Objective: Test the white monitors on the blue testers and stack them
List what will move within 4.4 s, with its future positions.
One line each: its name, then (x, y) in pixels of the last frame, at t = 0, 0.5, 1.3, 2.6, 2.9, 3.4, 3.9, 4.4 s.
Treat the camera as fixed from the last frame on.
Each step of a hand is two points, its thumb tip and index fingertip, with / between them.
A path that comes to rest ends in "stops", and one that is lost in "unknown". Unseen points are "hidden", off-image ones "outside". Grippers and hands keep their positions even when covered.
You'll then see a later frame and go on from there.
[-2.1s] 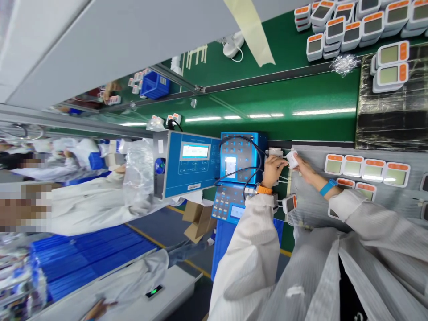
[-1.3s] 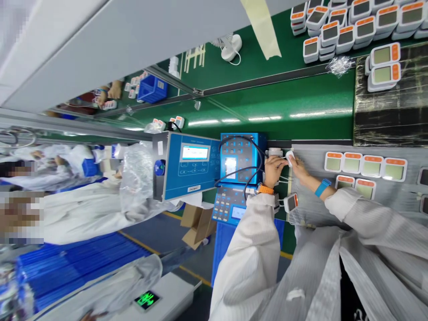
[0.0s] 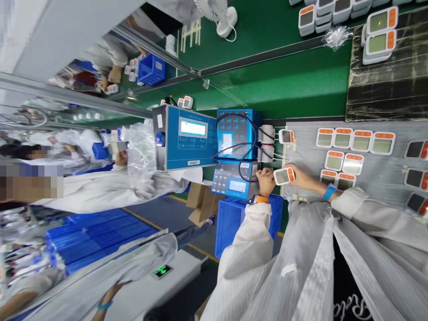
white monitor with orange strip: (284, 176) (357, 95) (369, 65) stops
white monitor with orange strip: (325, 137) (325, 137) (323, 137) (284, 156) (284, 156) (285, 155) (283, 156) (283, 159)
left hand: (277, 174)/(277, 178) (282, 175)/(284, 173) (277, 156)/(282, 155) (277, 154)/(281, 155) (278, 157)/(280, 155) (281, 158)/(282, 160) (279, 158)/(281, 156) (279, 167)/(280, 153)
right hand: (288, 184)/(284, 168) (356, 98)/(363, 92) (321, 145)/(323, 133) (281, 151)/(280, 156) (284, 150)/(282, 155) (283, 149)/(282, 155) (277, 154)/(278, 154) (286, 160)/(289, 156)

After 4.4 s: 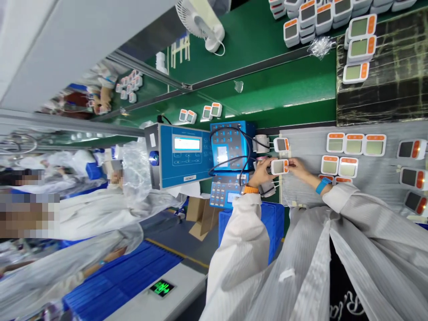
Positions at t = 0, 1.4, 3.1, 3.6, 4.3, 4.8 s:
white monitor with orange strip: (336, 143) (288, 187) (284, 183) stops
left hand: (277, 175)/(277, 161) (278, 182)/(281, 182) (282, 187)/(283, 188) (281, 187)/(283, 190) (287, 190)/(281, 177) (292, 187)/(276, 175)
right hand: (283, 167)/(286, 163) (285, 183)/(284, 184) (281, 179)/(281, 183) (279, 182)/(279, 182) (293, 199)/(291, 182) (403, 181)/(396, 173)

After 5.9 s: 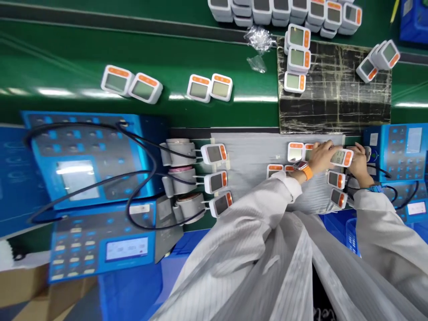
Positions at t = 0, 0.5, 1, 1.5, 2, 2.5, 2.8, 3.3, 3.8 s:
white monitor with orange strip: (341, 158) (313, 133) (306, 109) (298, 84) stops
white monitor with orange strip: (116, 80) (116, 80) (124, 71) (175, 89) (237, 165) (244, 177) stops
white monitor with orange strip: (145, 88) (145, 88) (158, 78) (197, 93) (257, 164) (263, 175) stops
white monitor with orange strip: (199, 88) (199, 88) (199, 88) (235, 94) (267, 151) stops
white monitor with orange strip: (221, 87) (221, 87) (221, 87) (256, 96) (284, 151) stops
left hand: (332, 162)/(340, 148) (309, 142)/(313, 120) (194, 93)/(159, 75) (215, 101)/(190, 86) (269, 169)/(247, 157) (268, 176)/(249, 166) (299, 168)/(291, 151) (317, 157)/(303, 148) (319, 162)/(313, 145)
right hand: (343, 156)/(340, 158) (314, 131)/(317, 129) unknown

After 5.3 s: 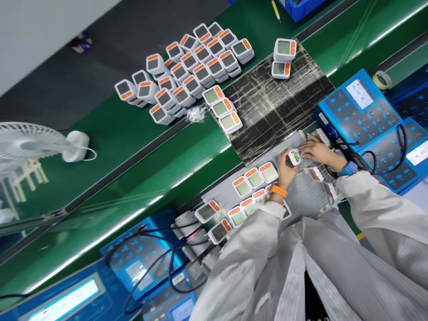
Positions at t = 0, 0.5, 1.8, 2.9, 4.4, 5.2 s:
white monitor with orange strip: (316, 174) (316, 174) (318, 170) (313, 168) hidden (211, 91)
white monitor with orange strip: (330, 190) (330, 190) (330, 190) (330, 190) (330, 190) (335, 183)
left hand: (299, 162)/(291, 149) (300, 162)/(291, 149) (314, 180)/(311, 166) (313, 179)/(308, 160) unknown
right hand: (301, 155)/(299, 158) (302, 155)/(300, 161) (321, 168)/(324, 166) (326, 165)/(325, 165) (330, 177)/(328, 172) (343, 186)/(337, 178)

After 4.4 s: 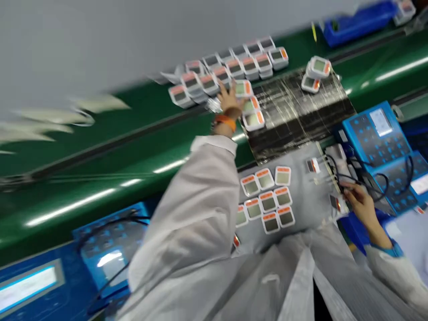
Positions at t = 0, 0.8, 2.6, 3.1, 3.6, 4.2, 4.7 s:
white monitor with orange strip: (283, 176) (283, 176) (283, 176) (283, 176) (283, 176) (287, 171) (320, 187)
white monitor with orange strip: (336, 203) (343, 199) (265, 172) (264, 131) (255, 120) stops
right hand: (345, 193)/(341, 188) (350, 204)/(345, 194) unknown

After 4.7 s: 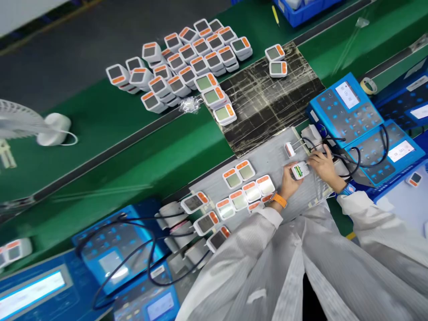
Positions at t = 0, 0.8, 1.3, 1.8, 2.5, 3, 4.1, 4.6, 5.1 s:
white monitor with orange strip: (245, 170) (245, 170) (245, 170) (245, 170) (251, 167) (303, 190) (313, 187) stops
left hand: (303, 178)/(297, 165) (307, 176)/(300, 165) (307, 176)/(300, 165) (309, 175)/(301, 164) (261, 170)/(248, 162) (304, 195)/(302, 177) (314, 191)/(311, 182) stops
right hand: (310, 162)/(304, 164) (307, 162)/(305, 166) (311, 166)/(308, 170) (311, 166)/(308, 170) (297, 177)/(291, 172) (309, 186)/(305, 180) (318, 178)/(314, 180) (320, 183)/(316, 185) (320, 184)/(316, 186)

